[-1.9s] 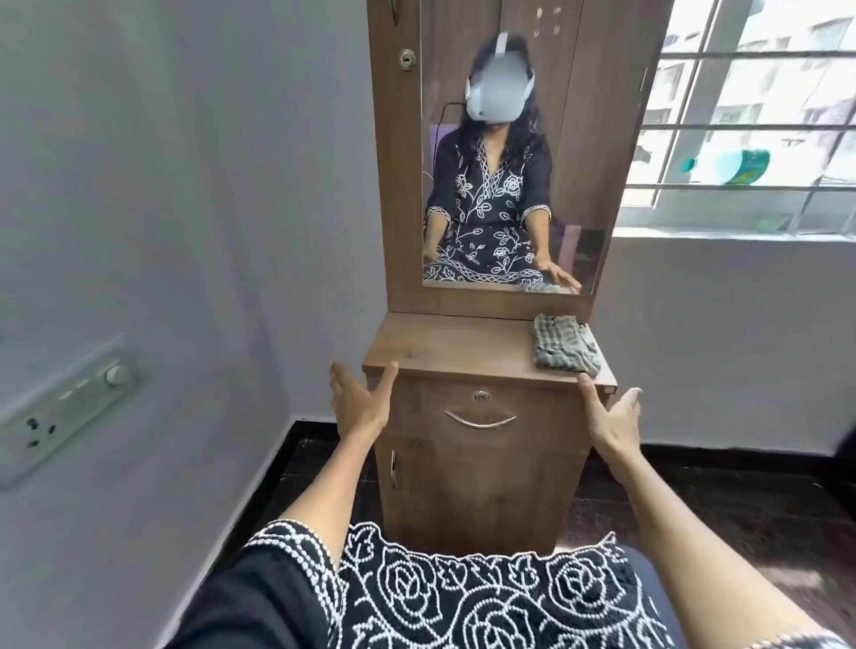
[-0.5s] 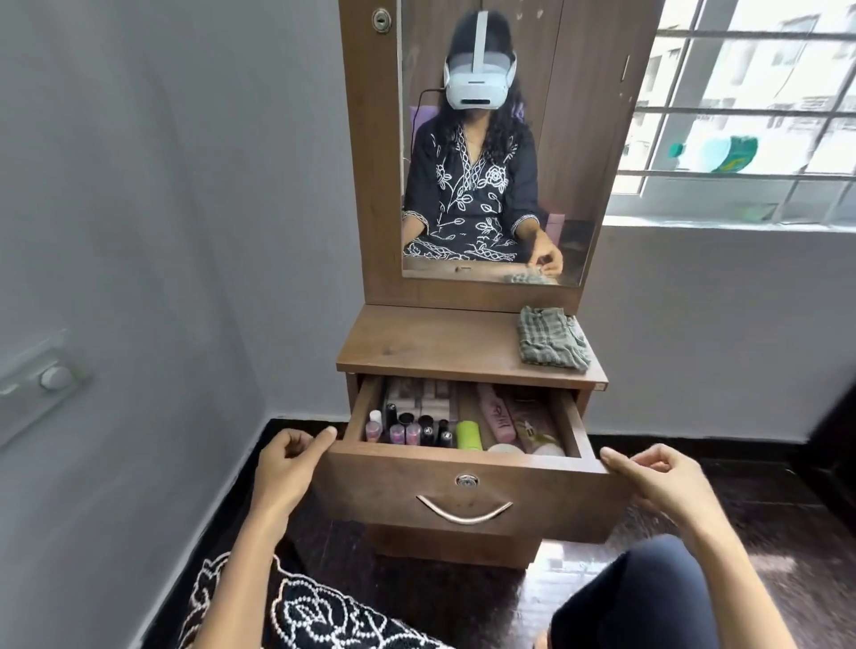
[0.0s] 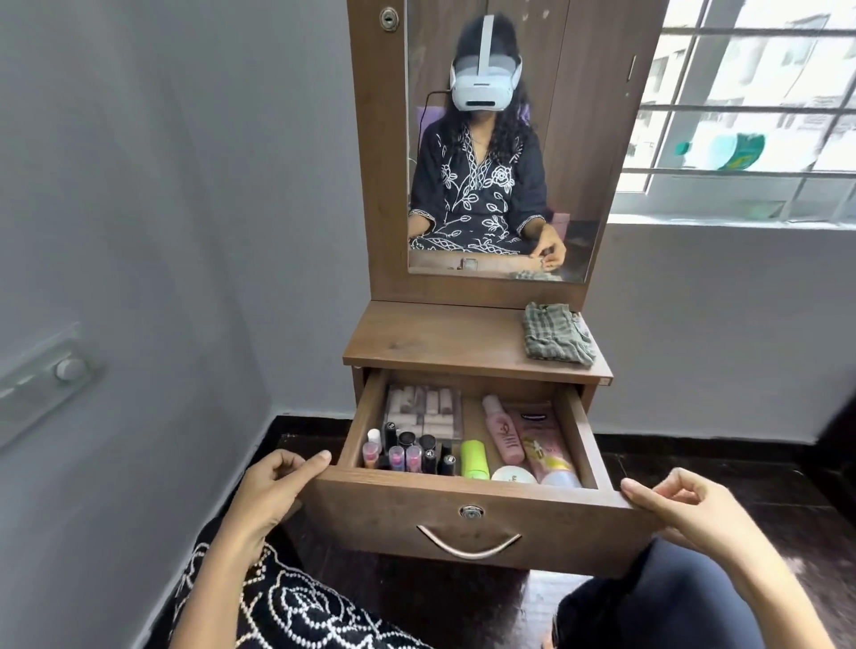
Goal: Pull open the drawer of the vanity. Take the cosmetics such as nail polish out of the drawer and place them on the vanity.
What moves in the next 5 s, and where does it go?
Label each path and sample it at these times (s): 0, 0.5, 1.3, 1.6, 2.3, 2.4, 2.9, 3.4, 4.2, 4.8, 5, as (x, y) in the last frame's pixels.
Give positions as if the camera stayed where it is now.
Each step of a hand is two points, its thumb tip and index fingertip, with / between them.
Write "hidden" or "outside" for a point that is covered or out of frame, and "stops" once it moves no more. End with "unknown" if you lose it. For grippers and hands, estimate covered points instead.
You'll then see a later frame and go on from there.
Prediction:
wooden drawer: (471, 506) (469, 541) (470, 565) (469, 566) (458, 548) stops
clear plastic box: (424, 411) (424, 411) (424, 411) (424, 411) (424, 411) (424, 411) (424, 411) (424, 411) (427, 431) (430, 429) (433, 423)
left hand: (328, 452)/(307, 474) (319, 486)/(299, 499) (314, 508)/(281, 530) (312, 513)/(280, 536) (305, 486)/(277, 518) (308, 463)/(288, 485) (405, 378)/(396, 383) (443, 358)/(435, 363) (412, 456)/(396, 426) (414, 451)/(395, 412) (427, 459)/(397, 395)
right hand: (619, 487)/(655, 510) (631, 528)/(675, 554) (645, 556)/(683, 574) (661, 557)/(700, 583) (656, 537)/(688, 575) (650, 511)/(663, 530) (539, 329)/(546, 334) (471, 346)/(474, 350) (433, 479)/(448, 445) (445, 475)/(456, 447) (453, 463)/(466, 433)

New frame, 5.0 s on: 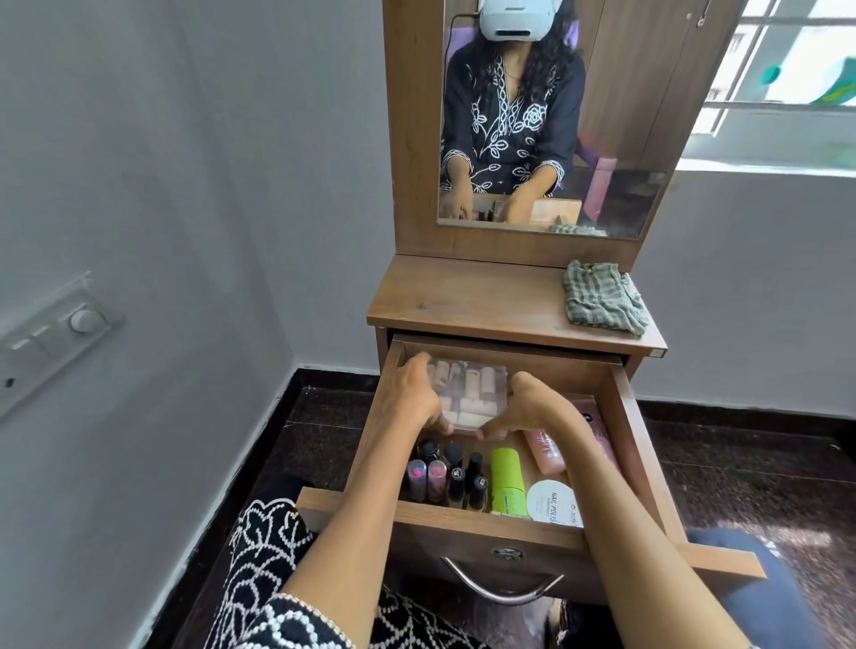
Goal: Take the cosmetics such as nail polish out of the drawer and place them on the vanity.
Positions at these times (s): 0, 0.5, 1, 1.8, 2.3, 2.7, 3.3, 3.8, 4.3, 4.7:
clear plastic box: (467, 395) (451, 350) (432, 266) (429, 262) (428, 263) (430, 266) (423, 269) stops
left hand: (456, 429)/(424, 359) (422, 390)/(412, 301) (406, 294)/(379, 237) (403, 290)/(388, 239) (400, 286)/(389, 242) (403, 287)/(390, 250) (384, 337)/(377, 308) (394, 414)/(406, 390) (402, 421)/(407, 403) (394, 431)/(401, 404)
right hand: (484, 435)/(500, 405) (488, 411)/(488, 368) (462, 310)/(475, 274) (443, 296)/(458, 270) (444, 294)/(461, 269) (445, 297)/(460, 271) (441, 336)/(453, 308) (417, 428)/(404, 402) (411, 439)/(400, 420) (405, 437)/(399, 423)

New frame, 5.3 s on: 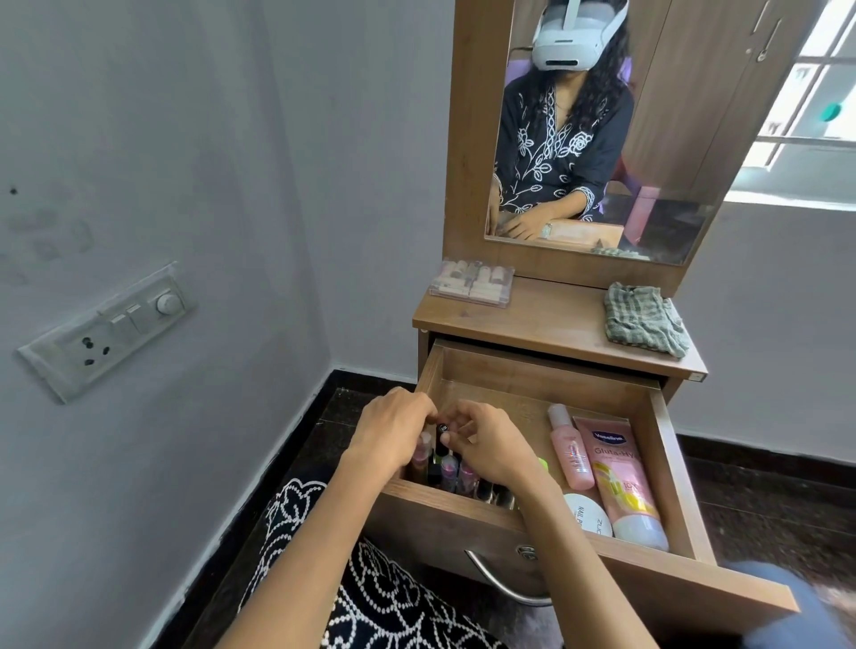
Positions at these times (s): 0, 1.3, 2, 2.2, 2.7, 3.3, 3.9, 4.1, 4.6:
dark nail polish with white cap: (424, 443) (438, 367) (434, 282) stops
green nail polish with black cap: (441, 444) (447, 389) (445, 286) (449, 284) (447, 290) (445, 281) stops
left hand: (424, 426)/(438, 397) (442, 346)/(461, 331) (426, 263)/(433, 247) (424, 267)/(436, 253) (432, 274)/(435, 248) (444, 326)/(442, 304) (477, 434)/(477, 428) (474, 435)/(473, 435) (473, 436)/(473, 422)
right hand: (442, 433)/(439, 422) (456, 365)/(450, 350) (454, 263)/(447, 251) (452, 274)/(451, 250) (449, 272)/(460, 251) (485, 325)/(486, 315) (467, 444)/(477, 434) (468, 454)/(477, 450) (479, 454)/(478, 438)

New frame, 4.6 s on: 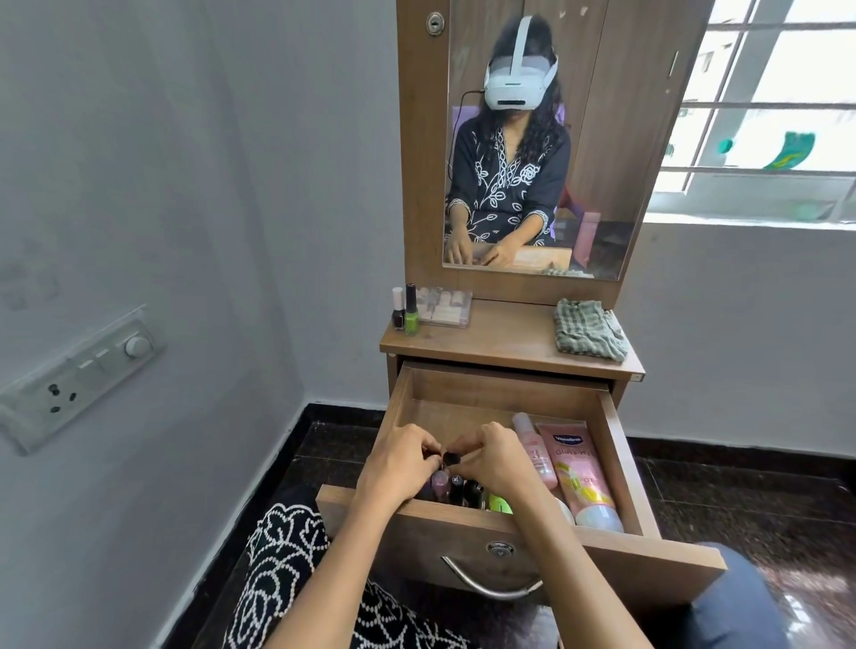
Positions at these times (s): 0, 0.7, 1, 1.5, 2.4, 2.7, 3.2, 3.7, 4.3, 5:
glitter nail polish with wide black cap: hidden (431, 453) (432, 443) (433, 333) hidden hidden hidden (432, 312) stops
pink glitter nail polish with wide black cap: (452, 460) (446, 455) (445, 444) (446, 333) (448, 315) stops
left hand: (440, 449)/(440, 437) (435, 431)/(441, 417) (433, 415)/(436, 398) (431, 314)/(441, 323) (431, 295)/(441, 294) (433, 291)/(440, 290) (442, 294)/(446, 298) (447, 433)/(457, 400) (462, 468)/(473, 437) (467, 473)/(476, 452)
right hand: (447, 466)/(446, 452) (445, 453)/(443, 437) (442, 438)/(440, 425) (447, 324)/(443, 312) (448, 314)/(442, 295) (445, 319)/(442, 298) (449, 313)/(456, 288) (452, 440)/(458, 412) (463, 501)/(464, 475) (462, 501)/(462, 481)

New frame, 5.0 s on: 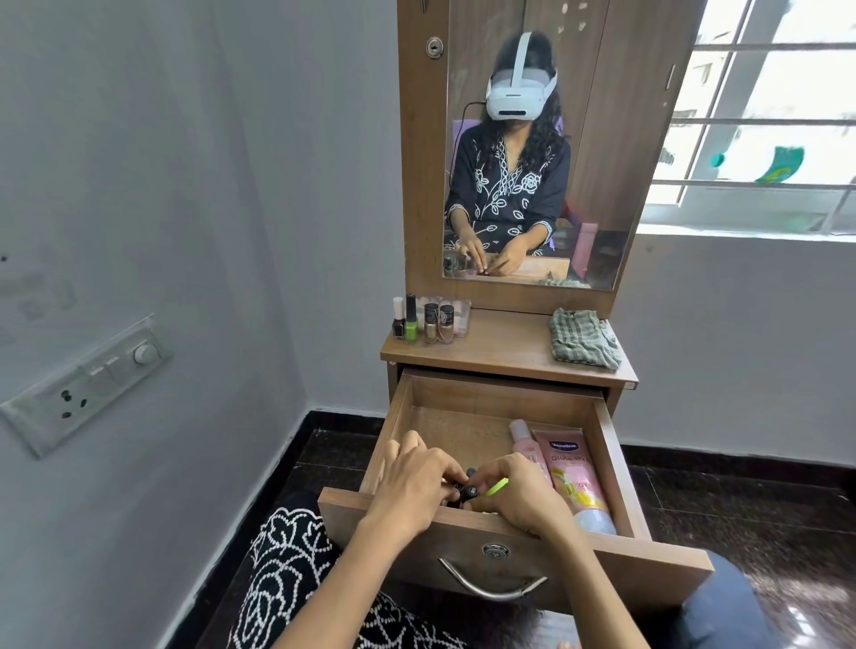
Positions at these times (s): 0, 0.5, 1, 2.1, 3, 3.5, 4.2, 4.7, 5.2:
beige nail polish with black cap: (452, 498) (457, 490) (444, 380) (391, 326) stops
golden nail polish with black cap: (469, 498) (476, 490) (465, 384) (412, 326) stops
left hand: (465, 476)/(474, 456) (471, 465)/(476, 436) (450, 348)/(452, 324) (396, 304)/(393, 293) (396, 322)/(388, 306) (394, 322)/(378, 310) (438, 411)/(431, 398) (437, 476)/(431, 433) (433, 469)/(430, 451)
right hand: (460, 504)/(460, 485) (464, 477)/(474, 474) (450, 348)/(476, 353) (419, 309)/(406, 295) (419, 325)/(407, 299) (439, 325)/(434, 298) (428, 417)/(424, 393) (436, 485)/(436, 455) (429, 474)/(434, 466)

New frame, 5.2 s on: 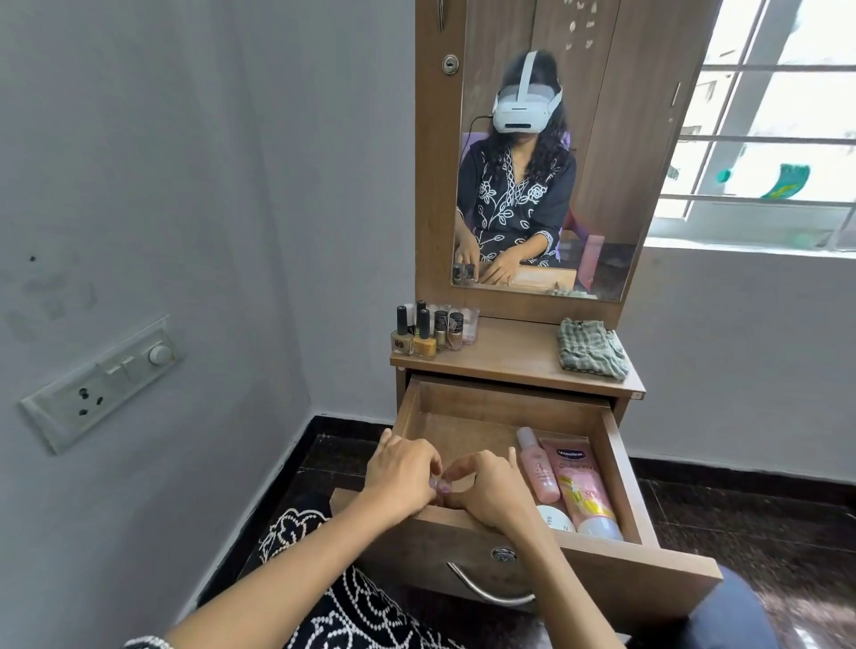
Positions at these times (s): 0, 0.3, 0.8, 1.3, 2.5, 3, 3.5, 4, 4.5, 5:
blue lip balm tube: hidden hidden (438, 458) (448, 341) (444, 340) (443, 332) (443, 332) (443, 332) (443, 332) hidden
red-pink lip balm tube: (443, 490) (442, 488) (452, 456) (460, 338) stops
peach lip balm tube with pink top: (404, 483) (404, 483) (404, 483) (404, 483) (404, 483) (404, 483) (404, 483) (401, 480) (411, 464) (447, 338)
small nail polish with short black cap: (416, 491) (416, 491) (416, 491) (416, 491) (416, 491) (416, 491) (416, 490) (416, 490) (425, 460) (468, 341)
left hand: (442, 475)/(439, 456) (441, 472)/(442, 452) (443, 429)/(448, 407) (462, 321)/(453, 318) (438, 337)/(446, 309) (440, 366)/(450, 331) (417, 469)/(419, 428) (412, 467)/(414, 458) (424, 440)/(427, 429) (449, 317)/(445, 306)
right hand: (438, 479)/(443, 472) (440, 476)/(441, 470) (441, 444)/(446, 436) (463, 329)/(463, 317) (459, 331)/(463, 309) (456, 361)/(466, 343) (406, 485)/(415, 447) (413, 492)/(411, 479) (423, 457)/(421, 449) (470, 329)/(462, 319)

